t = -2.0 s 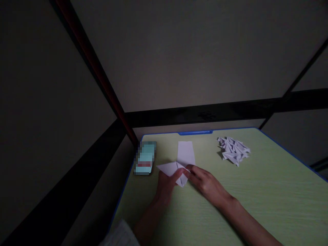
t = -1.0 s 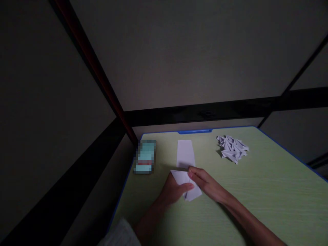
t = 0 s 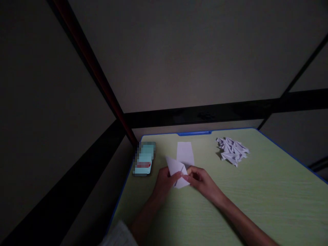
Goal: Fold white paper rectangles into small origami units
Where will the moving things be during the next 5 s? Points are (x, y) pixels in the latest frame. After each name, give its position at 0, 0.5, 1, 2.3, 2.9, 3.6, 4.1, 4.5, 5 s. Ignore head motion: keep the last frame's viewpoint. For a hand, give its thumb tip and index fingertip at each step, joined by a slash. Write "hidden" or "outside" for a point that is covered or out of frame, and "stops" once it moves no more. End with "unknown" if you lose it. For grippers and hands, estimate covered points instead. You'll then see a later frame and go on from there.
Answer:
white paper sheet with creases: (179, 172) (185, 174) (180, 179) (182, 181) (182, 178) (181, 176) (181, 181) (187, 176) (185, 175)
left hand: (182, 172)/(180, 175) (186, 175)/(183, 180) (176, 168)/(174, 171) (181, 170)/(179, 178) (179, 170)/(178, 177) (177, 168)/(175, 176) (178, 168)/(174, 177) (182, 172)/(181, 172) (183, 175)/(178, 160)
right hand: (182, 176)/(190, 182) (185, 173)/(190, 177) (186, 192)/(178, 178) (183, 175)/(189, 182) (183, 174)/(189, 183) (185, 176)/(188, 174) (191, 176)/(189, 178) (189, 176)/(190, 175) (186, 187)/(186, 171)

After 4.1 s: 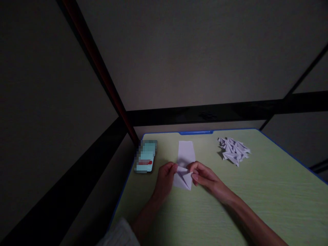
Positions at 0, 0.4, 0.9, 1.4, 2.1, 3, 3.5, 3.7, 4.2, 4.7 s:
white paper sheet with creases: (183, 178) (188, 174) (186, 173) (180, 172) (187, 174) (196, 192) (189, 182) (186, 183) (188, 188) (190, 188)
left hand: (179, 165)/(176, 174) (184, 170)/(182, 170) (185, 173)/(180, 158) (186, 179)/(180, 159) (181, 171)/(184, 164) (183, 184)/(188, 178) (185, 171)/(184, 170) (184, 171)/(184, 173) (178, 175)/(183, 178) (175, 174)/(179, 179)
right hand: (193, 173)/(191, 175) (191, 174)/(192, 173) (188, 185)/(188, 169) (189, 179)/(189, 175) (189, 174)/(190, 167) (204, 196)/(196, 187) (191, 166)/(190, 177) (190, 171)/(192, 180) (196, 174)/(194, 177) (197, 171)/(193, 177)

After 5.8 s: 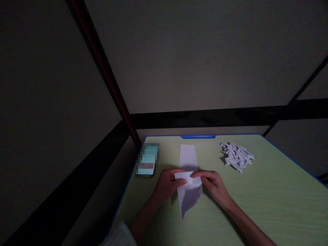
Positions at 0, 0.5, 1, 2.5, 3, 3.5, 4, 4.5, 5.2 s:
white paper sheet with creases: (189, 191) (192, 204) (194, 209) (188, 181) (194, 187) (196, 194) (194, 193) (189, 188) (189, 192)
left hand: (188, 183)/(187, 173) (187, 191)/(187, 190) (188, 185)/(183, 195) (180, 172)/(180, 175) (186, 177)/(185, 186) (182, 182)/(187, 184) (180, 181)/(182, 184) (184, 175)/(183, 170) (181, 172)/(180, 184)
right hand: (198, 177)/(192, 179) (188, 185)/(190, 192) (191, 186)/(196, 198) (193, 176)/(196, 169) (194, 177)/(193, 182) (199, 180)/(196, 180) (203, 180)/(199, 185) (191, 183)/(192, 182) (188, 181)/(190, 182)

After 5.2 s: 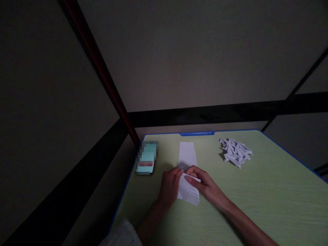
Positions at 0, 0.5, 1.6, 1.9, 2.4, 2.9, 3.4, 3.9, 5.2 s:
white paper sheet with creases: (188, 189) (190, 191) (185, 182) (186, 178) (188, 179) (191, 181) (192, 179) (193, 181) (191, 186)
left hand: (181, 169)/(180, 181) (186, 172)/(184, 183) (175, 166)/(175, 178) (178, 166)/(181, 164) (182, 170)/(184, 174) (187, 175)/(183, 171) (188, 174)/(189, 167) (185, 174)/(189, 169) (186, 176)/(187, 185)
right hand: (187, 177)/(190, 179) (187, 177)/(191, 185) (190, 176)/(186, 165) (190, 176)/(191, 164) (192, 177)/(193, 163) (191, 171)/(194, 173) (194, 167)/(189, 171) (193, 170)/(190, 172) (190, 177)/(187, 178)

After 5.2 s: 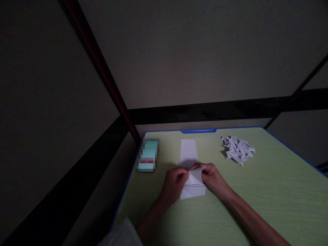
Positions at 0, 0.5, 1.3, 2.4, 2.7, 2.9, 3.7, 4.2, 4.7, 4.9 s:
white paper sheet with creases: (193, 183) (193, 183) (194, 184) (191, 184) (192, 181) (194, 186) (195, 179) (198, 183) (193, 183) (187, 178)
left hand: (189, 174)/(189, 182) (186, 172)/(189, 179) (196, 177)/(197, 174) (187, 171)/(186, 165) (186, 171)/(185, 162) (189, 175)/(189, 168) (188, 170)/(182, 180) (193, 176)/(185, 185) (191, 173)/(187, 183) (186, 169)/(187, 179)
right hand: (192, 175)/(189, 175) (188, 177)/(187, 173) (192, 169)/(192, 172) (199, 178)/(184, 177) (199, 169)/(193, 168) (192, 170)/(195, 177) (202, 173)/(195, 164) (201, 177)/(190, 176) (197, 176)/(194, 180) (192, 178)/(184, 172)

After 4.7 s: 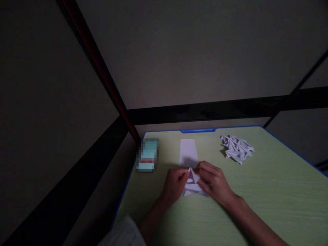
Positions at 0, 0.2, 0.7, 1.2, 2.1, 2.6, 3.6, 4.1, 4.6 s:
white paper sheet with creases: (193, 182) (186, 177) (190, 177) (191, 186) (187, 171) (193, 180) (189, 172) (191, 174) (194, 180)
left hand: (190, 172)/(187, 182) (186, 169)/(186, 178) (187, 169)/(188, 179) (190, 173)/(186, 177) (184, 165)/(184, 167) (196, 178)/(192, 181) (187, 172)/(184, 163) (188, 172)/(190, 167) (186, 172)/(192, 173)
right hand: (197, 176)/(193, 179) (192, 177)/(184, 172) (193, 167)/(193, 174) (191, 174)/(193, 181) (196, 162)/(195, 161) (192, 166)/(194, 176) (188, 174)/(189, 164) (194, 165)/(194, 169) (197, 168)/(194, 170)

